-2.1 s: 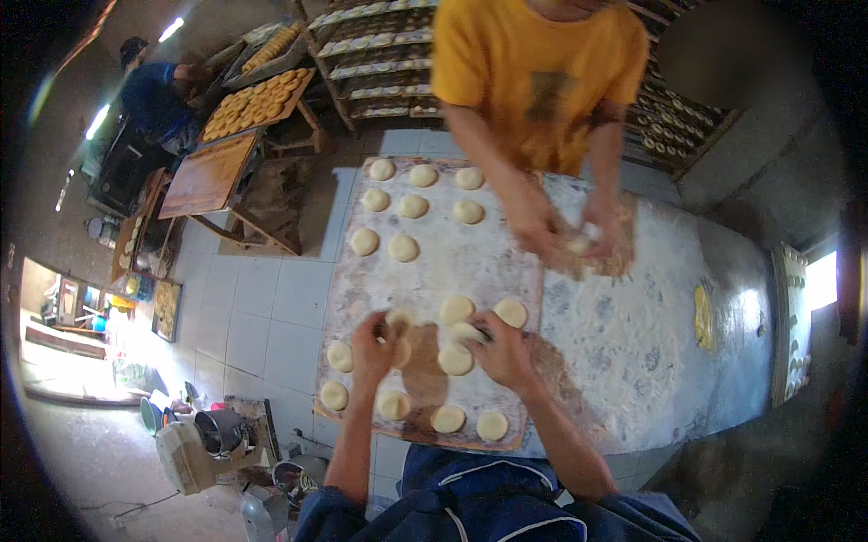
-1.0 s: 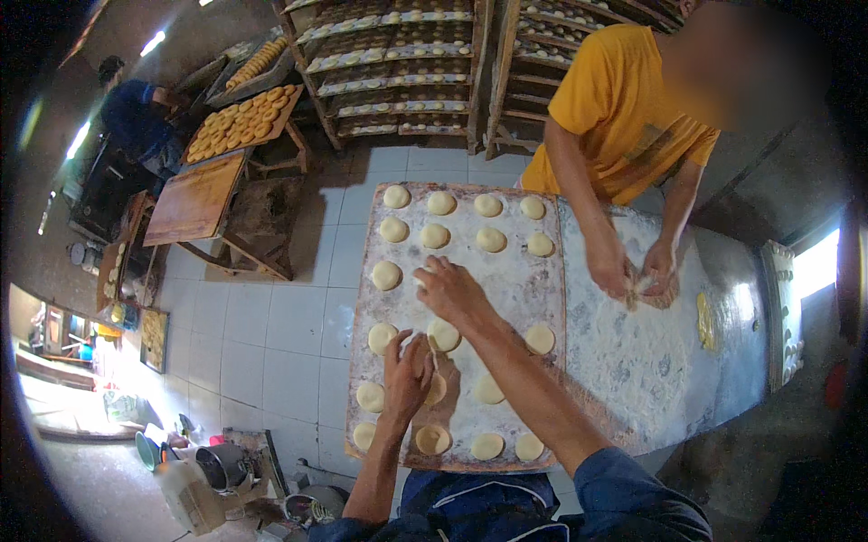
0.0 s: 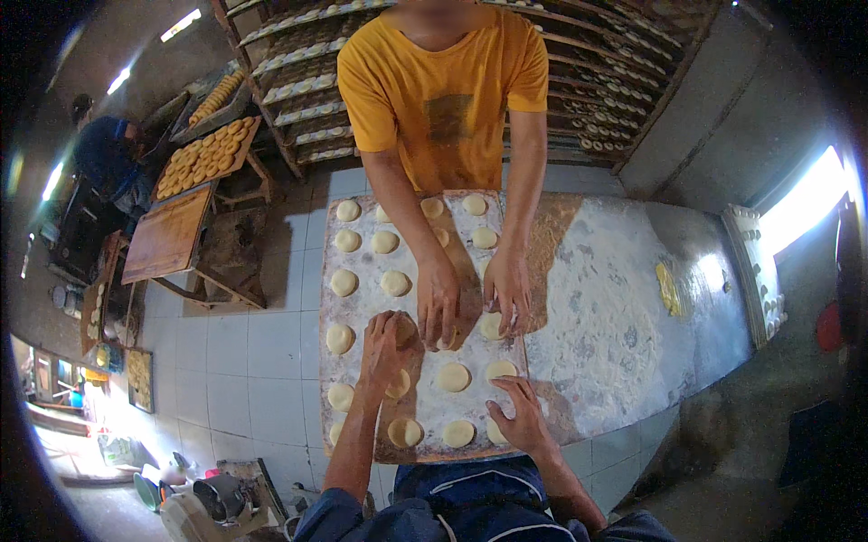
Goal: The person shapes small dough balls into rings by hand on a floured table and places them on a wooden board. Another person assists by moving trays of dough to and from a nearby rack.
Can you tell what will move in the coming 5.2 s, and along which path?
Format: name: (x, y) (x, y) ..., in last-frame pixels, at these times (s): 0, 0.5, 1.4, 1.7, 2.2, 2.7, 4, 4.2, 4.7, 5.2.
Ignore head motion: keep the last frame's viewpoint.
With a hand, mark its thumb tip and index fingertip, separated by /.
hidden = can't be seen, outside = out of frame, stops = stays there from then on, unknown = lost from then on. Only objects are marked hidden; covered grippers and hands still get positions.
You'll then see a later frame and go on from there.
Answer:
large brown wooden board: hidden hidden hidden hidden hidden (482, 421) (672, 446) (561, 370) (422, 325) (415, 327)
left hand: (416, 342)/(401, 313) (373, 321)/(369, 309) (406, 393)/(401, 365) (409, 367)/(404, 340) (386, 385)/(371, 361) (404, 503)/(395, 489) (549, 509)/(559, 506) (432, 391)/(435, 388) (334, 311)/(324, 309) (394, 382)/(353, 355)
right hand: (491, 405)/(495, 382) (516, 411)/(520, 391) (458, 353)/(454, 314) (573, 435)/(578, 427) (516, 411)/(519, 409) (491, 420)/(495, 416) (599, 532)/(601, 526) (531, 504)/(537, 497) (423, 460)/(422, 459) (448, 400)/(437, 362)

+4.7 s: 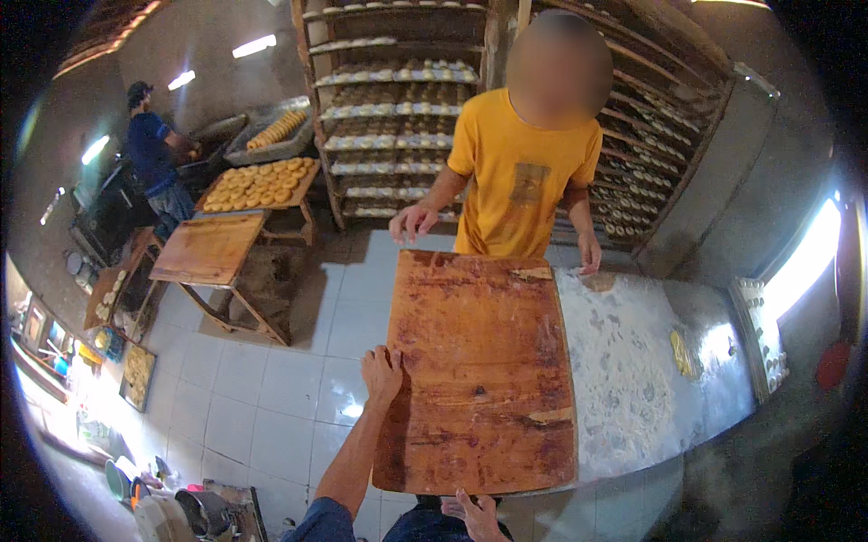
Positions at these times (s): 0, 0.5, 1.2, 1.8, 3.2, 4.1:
large brown wooden board: (477, 373) (472, 374) (458, 380) (464, 372) (496, 388) (496, 388)
left hand: (396, 352)/(384, 350) (450, 420)/(414, 392) (459, 431)/(437, 402) (490, 409)/(480, 378) (455, 525)/(445, 514) (356, 460)/(355, 457)
right hand: (463, 496)/(461, 495) (495, 440)/(489, 406) (486, 452)/(469, 425) (472, 419)/(462, 390) (624, 526)/(629, 518) (544, 471)/(564, 449)

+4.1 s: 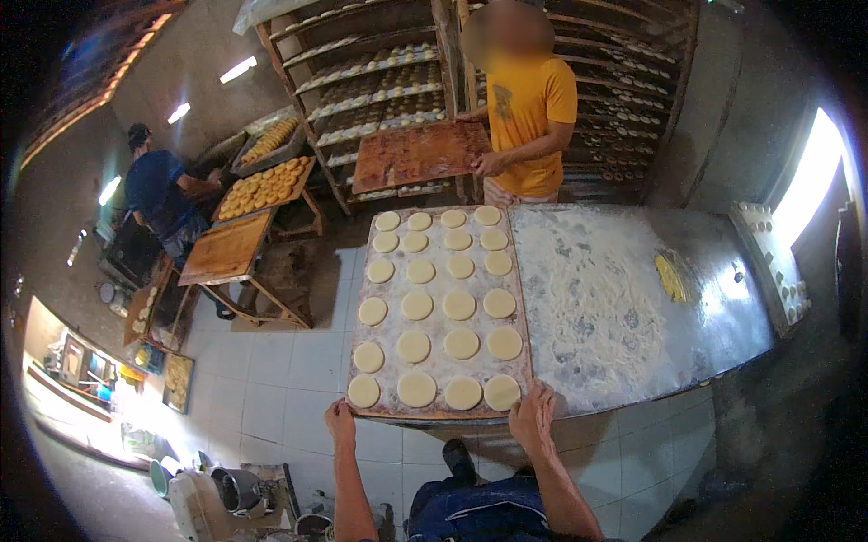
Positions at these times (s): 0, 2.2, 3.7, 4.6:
floured wooden tray: (438, 306) (446, 257) stops
left hand: (344, 399)/(346, 399) (470, 429)/(462, 426) (396, 383)/(384, 378) (395, 390)/(382, 387)
right hand: (516, 403)/(535, 380) (683, 365)/(681, 361) (669, 371)/(671, 365) (663, 373)/(667, 366)

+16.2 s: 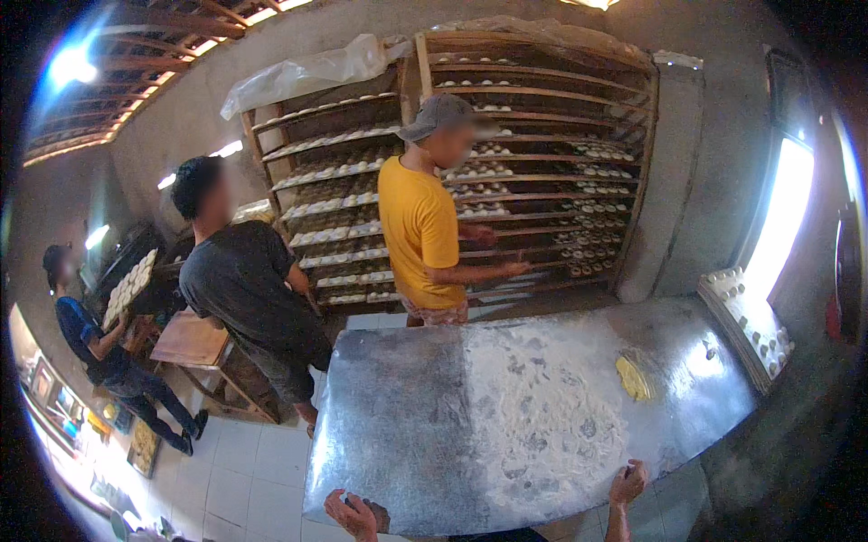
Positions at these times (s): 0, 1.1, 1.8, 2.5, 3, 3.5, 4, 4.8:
left hand: (353, 496)/(343, 492) (356, 495)/(344, 491) (350, 496)/(342, 493) (349, 496)/(342, 494) (349, 495)/(344, 493) (350, 494)/(344, 491) (361, 494)/(356, 493) (374, 503)/(363, 498)

